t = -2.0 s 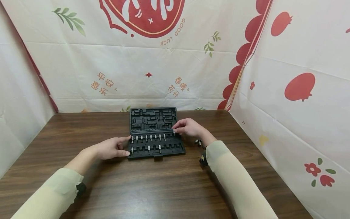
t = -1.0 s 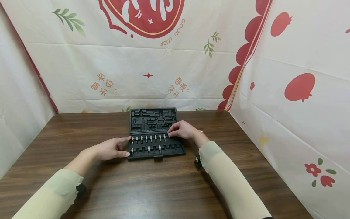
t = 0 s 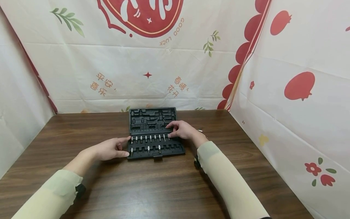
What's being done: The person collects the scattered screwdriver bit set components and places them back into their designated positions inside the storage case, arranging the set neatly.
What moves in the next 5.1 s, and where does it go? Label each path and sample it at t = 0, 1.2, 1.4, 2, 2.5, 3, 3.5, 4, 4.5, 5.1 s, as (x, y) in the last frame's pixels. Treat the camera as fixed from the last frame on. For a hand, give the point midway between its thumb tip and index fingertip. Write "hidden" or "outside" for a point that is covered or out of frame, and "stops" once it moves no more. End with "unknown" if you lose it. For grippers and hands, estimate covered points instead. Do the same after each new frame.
small silver bit socket: (200, 131) (200, 131) (200, 131) (200, 131) (200, 131) (200, 131) (200, 131) (200, 130) (200, 125) (191, 124)
right hand: (172, 132) (172, 132) (173, 129) (192, 126) (206, 129) (207, 130) (207, 131) (208, 131) (207, 126) (197, 123)

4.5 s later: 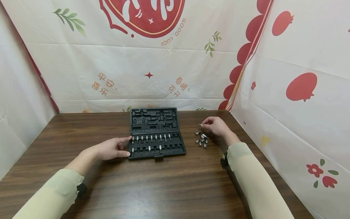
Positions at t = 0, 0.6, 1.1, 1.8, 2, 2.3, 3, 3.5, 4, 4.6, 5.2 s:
small silver bit socket: (201, 125) (192, 124) (186, 127) (177, 132) (175, 134) stops
right hand: (208, 126) (198, 123) (190, 124) (182, 130) (180, 132) stops

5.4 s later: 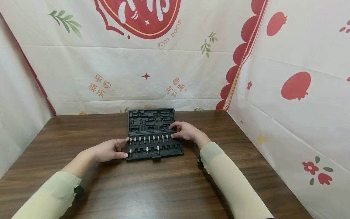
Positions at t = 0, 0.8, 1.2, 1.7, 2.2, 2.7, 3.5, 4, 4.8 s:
small silver bit socket: (203, 145) (203, 145) (203, 145) (203, 145) (203, 145) (203, 146) (203, 148) (199, 144) (189, 134)
right hand: (176, 132) (175, 132) (178, 129) (189, 129) (200, 136) (208, 145) (209, 150) (205, 145) (194, 133)

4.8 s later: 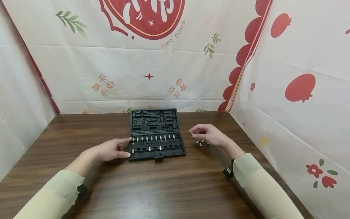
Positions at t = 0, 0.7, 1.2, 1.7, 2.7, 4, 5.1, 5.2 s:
small silver bit socket: (192, 134) (181, 134) (178, 135) stops
right hand: (197, 134) (186, 134) (184, 135) (183, 136) (182, 133) stops

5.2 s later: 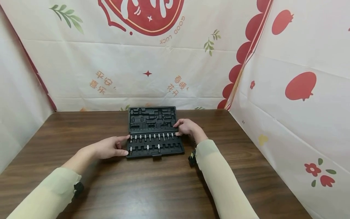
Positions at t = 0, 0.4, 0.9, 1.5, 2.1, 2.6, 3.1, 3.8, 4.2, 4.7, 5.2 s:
small silver bit socket: hidden hidden hidden (209, 142) (209, 142) (210, 142) (209, 142) (194, 133) (180, 135) (164, 137) (155, 153)
right hand: (180, 131) (180, 130) (181, 130) (198, 128) (215, 140) (216, 143) (215, 143) (199, 132) (185, 135) (170, 136) (163, 140)

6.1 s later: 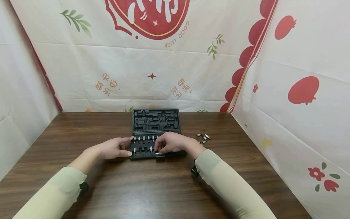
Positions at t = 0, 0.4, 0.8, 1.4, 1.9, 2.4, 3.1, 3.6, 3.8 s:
small silver bit socket: (158, 154) (158, 154) (158, 154) (159, 152) (152, 140) (144, 144) (140, 147) stops
right hand: (164, 152) (164, 153) (164, 154) (164, 152) (158, 141) (149, 144) (145, 148) stops

